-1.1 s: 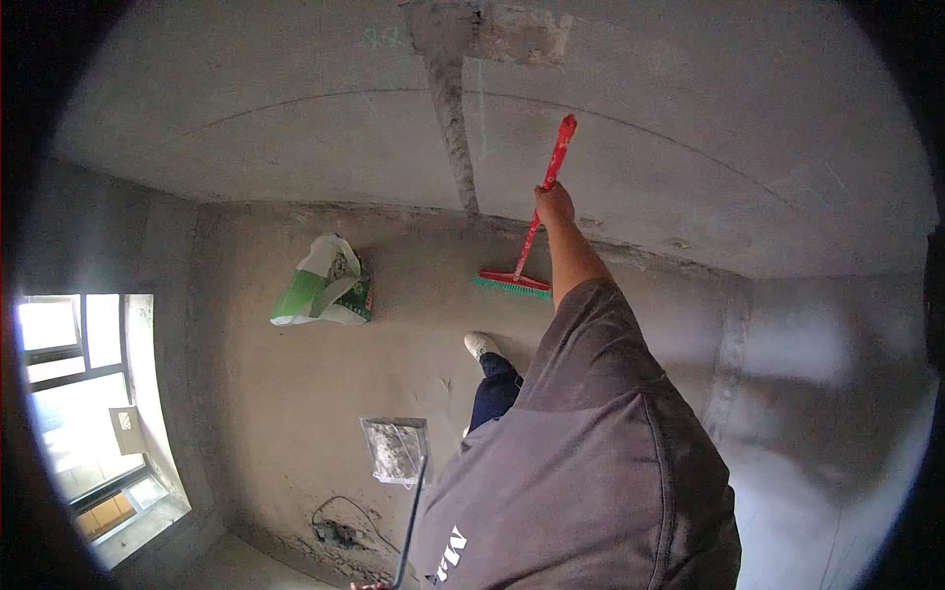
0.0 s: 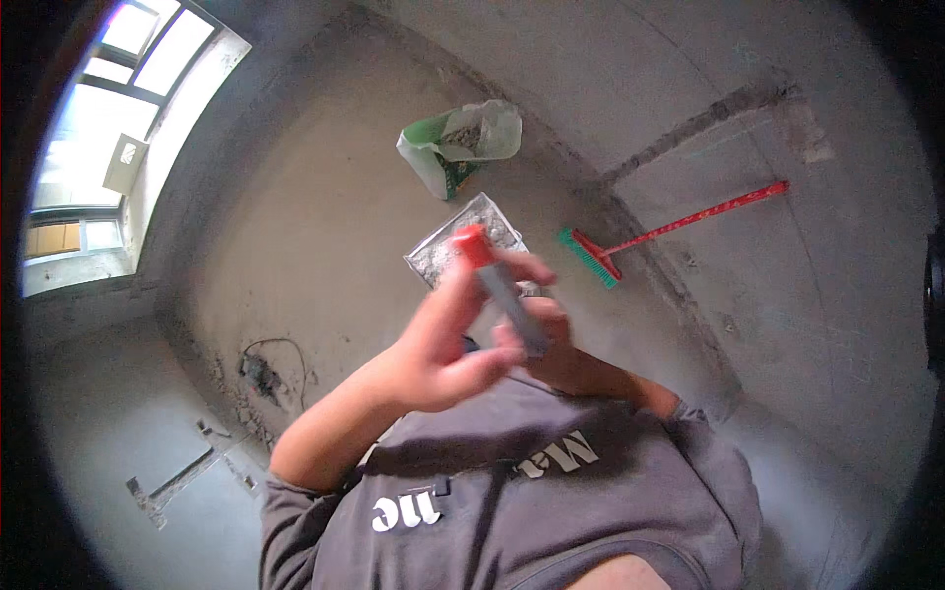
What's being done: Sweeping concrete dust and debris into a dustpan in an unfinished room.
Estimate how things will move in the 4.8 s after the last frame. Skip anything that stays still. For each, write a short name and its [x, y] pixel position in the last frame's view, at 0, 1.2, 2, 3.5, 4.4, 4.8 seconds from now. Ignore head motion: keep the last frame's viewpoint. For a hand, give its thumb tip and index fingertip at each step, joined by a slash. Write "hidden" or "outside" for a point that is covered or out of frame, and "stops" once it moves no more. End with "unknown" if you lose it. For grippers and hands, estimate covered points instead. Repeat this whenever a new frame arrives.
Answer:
long-handled metal dustpan: [464, 251] [465, 128] [479, 130] [413, 185] [413, 201] [420, 210]
green and white sack: [459, 145] [483, 175] [492, 181] [497, 193] [492, 183] [491, 183]
left hand: [515, 349]/[520, 260] [416, 193]/[426, 181] [433, 227]/[434, 221] [451, 256]/[452, 254] [453, 248]/[454, 246] [451, 243]/[452, 242]
right hand: [498, 343]/[512, 335] [683, 112]/[691, 165] [701, 119]/[705, 165] [463, 1]/[479, 15] [408, 1]/[416, 12] outside

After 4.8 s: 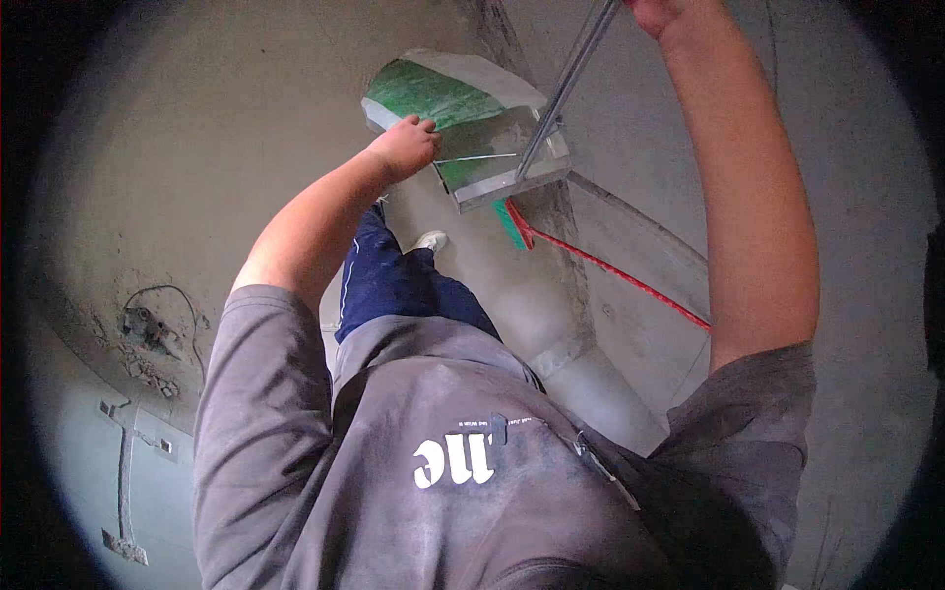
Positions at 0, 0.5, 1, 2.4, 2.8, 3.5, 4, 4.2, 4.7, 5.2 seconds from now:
long-handled metal dustpan: [499, 159] [519, 157] [584, 180] [600, 208] [559, 239] [559, 233] [583, 266] [575, 284] [478, 405] [441, 458]
green and white sack: [446, 91] [447, 88] [467, 94] [448, 115] [426, 118] [414, 105] [443, 131] stops
left hand: [420, 158]/[419, 156] [423, 149]/[423, 146] [416, 136]/[418, 132] [430, 166]/[442, 153] [436, 165]/[439, 149] [437, 152]/[419, 150] [408, 206]/[405, 186] [374, 284]/[364, 272] [435, 455]/[421, 432] [429, 479]/[436, 472]
right hand: outside outside outside [759, 374]/[742, 392] [680, 374]/[671, 389] [664, 342]/[654, 355] [627, 315]/[618, 321] [606, 305]/[597, 311] [481, 422]/[485, 410] [466, 434]/[447, 429]

